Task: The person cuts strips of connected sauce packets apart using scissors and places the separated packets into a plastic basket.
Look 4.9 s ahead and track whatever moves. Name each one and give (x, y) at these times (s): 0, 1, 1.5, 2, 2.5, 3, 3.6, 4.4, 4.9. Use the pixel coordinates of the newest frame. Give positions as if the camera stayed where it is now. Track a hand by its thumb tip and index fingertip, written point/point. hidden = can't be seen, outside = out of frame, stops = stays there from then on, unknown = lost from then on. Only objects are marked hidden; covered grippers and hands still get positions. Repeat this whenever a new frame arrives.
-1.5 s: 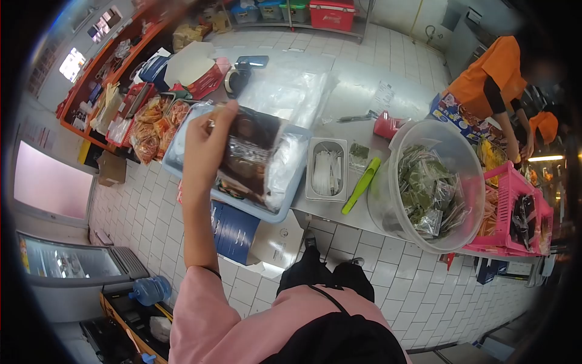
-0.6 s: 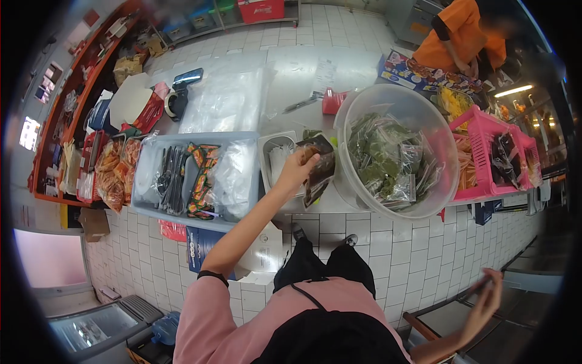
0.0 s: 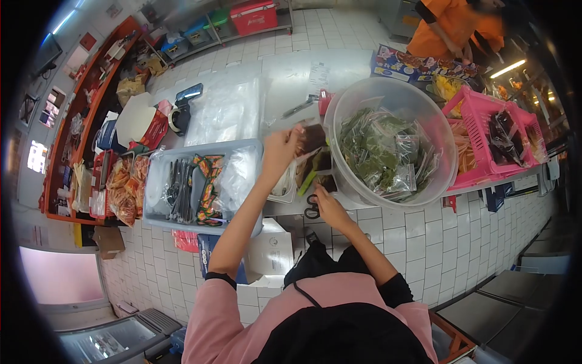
black-handled scissors: (314, 204) (492, 203) (536, 191) (540, 207) (564, 175) (538, 131) (536, 138) (514, 114) hidden
strip of dark sauce packets: (312, 159) (453, 212) (496, 209) (516, 205) (505, 215) (474, 239) (473, 127) (477, 127) (548, 96)
left hand: (303, 128)/(300, 137) (467, 252)/(437, 228) (488, 254)/(469, 230) (510, 218)/(511, 189) (518, 218)/(510, 195) (502, 221)/(476, 200) (495, 131)/(483, 113) (493, 123)/(491, 116) (531, 124)/(524, 106)
right hand: (318, 199)/(316, 190) (490, 219)/(482, 186) (529, 190)/(530, 177) (533, 213)/(537, 204) (566, 167)/(561, 160) (546, 127)/(543, 123) (544, 146)/(542, 139) (513, 129)/(518, 116) unknown

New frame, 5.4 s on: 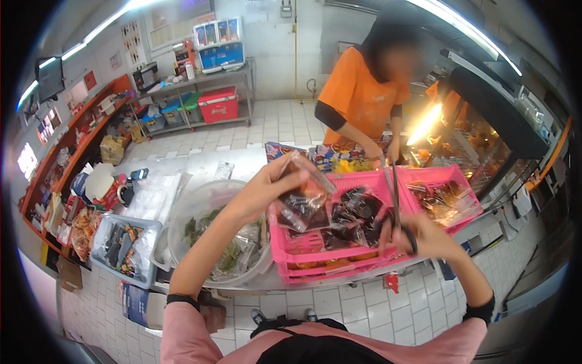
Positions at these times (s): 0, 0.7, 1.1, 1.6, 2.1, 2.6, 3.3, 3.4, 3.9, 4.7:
black-handled scissors: (397, 214) (350, 256) (352, 255) (355, 244) (362, 228) (433, 200) (406, 265) (400, 259) (394, 237) (386, 242)
strip of dark sauce packets: (305, 193) (307, 222) (314, 223) (326, 220) (322, 218) (316, 212) (316, 212) (316, 212) (316, 212) hidden
strip of dark sauce packets: (360, 206) (360, 206) (360, 206) (360, 206) (360, 206) (360, 206) (367, 180) (364, 173) (357, 173) (345, 192)
left hand: (305, 171)/(309, 166) (315, 235)/(318, 188) (320, 236)/(324, 189) (335, 236)/(344, 201) (329, 228)/(332, 210) (342, 185)/(345, 159) (381, 176)/(379, 168) (379, 162)/(376, 158) (367, 158)/(359, 158) (361, 163)/(356, 168)
right hand: (391, 236)/(388, 242) (352, 276)/(354, 286) (350, 276)/(360, 286) (355, 260)/(356, 272) (359, 236)/(371, 261) (423, 220)/(422, 235) (405, 282)/(399, 287) (398, 273)/(393, 281) (394, 248)/(386, 261) (389, 256)/(380, 271)

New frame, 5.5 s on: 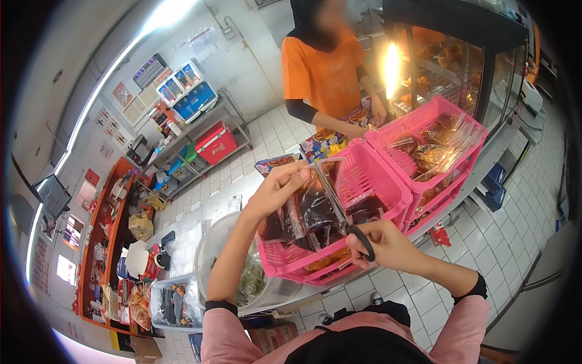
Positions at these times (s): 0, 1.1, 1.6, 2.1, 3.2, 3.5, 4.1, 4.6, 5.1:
black-handled scissors: (346, 223) (363, 189) (362, 105) (370, 246) (343, 228) (345, 226) (354, 188) (365, 145) (366, 250)
strip of dark sauce packets: (314, 202) (317, 203) (317, 174) (284, 172) (299, 193) (312, 193) (320, 198) (324, 203) (295, 189)
left hand: (306, 171)/(311, 180) (315, 172)/(317, 184) (309, 190)/(319, 170) (269, 151)/(271, 140) (307, 202)/(308, 158) (318, 211)/(325, 169) (329, 207)/(333, 195) (315, 218)/(323, 183) (275, 177)/(292, 169)
right hand: (347, 236)/(362, 258) (362, 202)/(362, 224) (336, 147)/(347, 137) (377, 273)/(380, 273) (344, 251)/(354, 257) (343, 244)/(354, 252) (350, 203)/(364, 222) (343, 170)/(354, 168) (371, 272)/(386, 270)

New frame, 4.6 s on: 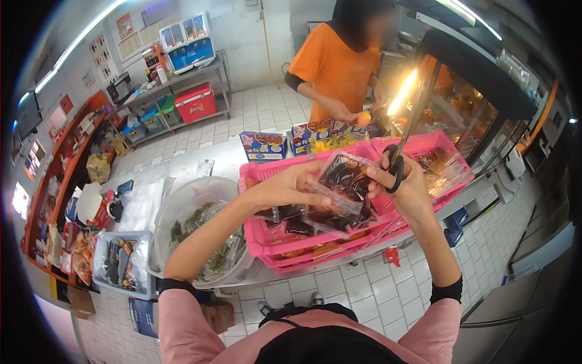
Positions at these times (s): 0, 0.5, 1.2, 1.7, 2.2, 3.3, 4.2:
black-handled scissors: (400, 150) (374, 245) (358, 231) (351, 225) (362, 190) (388, 231) (364, 228)
strip of dark sauce packets: (343, 191) (318, 169) (322, 194) (327, 191) (326, 206) hidden hidden
strip of dark sauce packets: hidden hidden hidden hidden hidden (343, 165) (342, 190)
left hand: (329, 203)/(339, 172) (303, 151)/(313, 148) (302, 140)/(319, 162) (296, 136)/(333, 173) (311, 126)/(343, 166) (358, 123)/(354, 134) (324, 133)/(346, 163)
right hand: (374, 166)/(382, 167) (384, 266)/(383, 268) (363, 251)/(371, 256) (353, 245)/(360, 253) (362, 202)/(370, 225) (391, 257)/(386, 253) (363, 247)/(365, 252)

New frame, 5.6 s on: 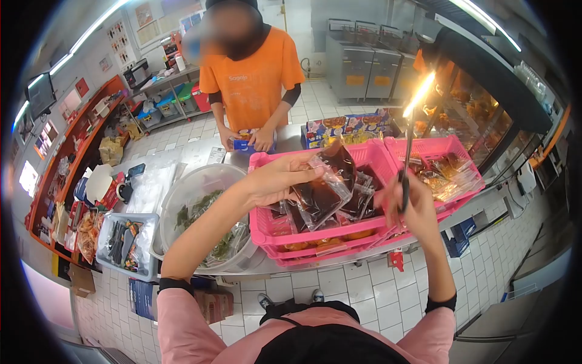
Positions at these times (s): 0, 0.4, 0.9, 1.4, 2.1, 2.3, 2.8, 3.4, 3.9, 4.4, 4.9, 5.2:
black-handled scissors: (406, 171) (364, 237) (362, 234) (368, 225) (432, 203) (442, 217) (442, 231) (398, 235) (331, 255) (325, 224) (340, 225) (341, 222)
strip of dark sauce packets: (323, 185) (324, 190) (323, 191) (343, 191) (356, 180) (356, 180) (356, 180) (358, 174) (282, 179) (298, 170) (304, 182) (297, 184)
left hand: (324, 169)/(332, 163) (319, 165)/(328, 169) (317, 156)/(331, 173) (335, 162)/(348, 181) (324, 207)/(343, 190) (327, 194)/(332, 188) (285, 198)/(284, 172) (336, 162)/(336, 156) (293, 167)/(291, 159) (311, 135)/(310, 145) (309, 153)/(319, 151) (299, 168)/(310, 163)
right hand: (393, 188)/(393, 195) (368, 256)/(368, 262) (365, 252)/(367, 260) (368, 239)/(370, 252) (441, 216)/(426, 233) (450, 229)/(433, 245) (444, 245)/(429, 258) (395, 257)/(388, 260) (332, 274)/(335, 280) (325, 247)/(327, 252) (347, 243)/(337, 251) (349, 239)/(339, 251)

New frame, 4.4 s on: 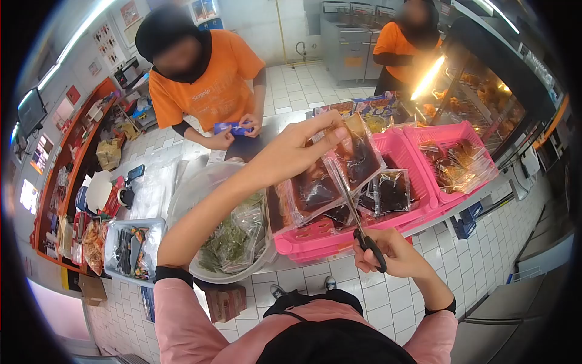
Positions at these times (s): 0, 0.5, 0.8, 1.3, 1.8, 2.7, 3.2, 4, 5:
black-handled scissors: (358, 229) (373, 229) (374, 226) (373, 232) (370, 232) (367, 224) (412, 201) (423, 152) (382, 224)
strip of dark sauce packets: (327, 173) (330, 183) (323, 185) (324, 185) (320, 186) (321, 203) (324, 194) (326, 191) (332, 188)
left hand: (343, 133)/(338, 142) (336, 151)/(343, 146) (327, 169)/(335, 160) (337, 186)/(338, 172) (333, 192)/(334, 173) (341, 209)/(343, 190) (350, 189)/(348, 174) (338, 189)/(347, 161) (340, 193)/(346, 142)
right hand: (360, 255)/(361, 258) (384, 250)/(369, 254) (387, 246)/(371, 255) (380, 251)/(368, 259) (378, 249)/(365, 261) (369, 240)/(367, 257) (385, 222)/(394, 215) (410, 160)/(405, 172) (386, 243)/(384, 252)

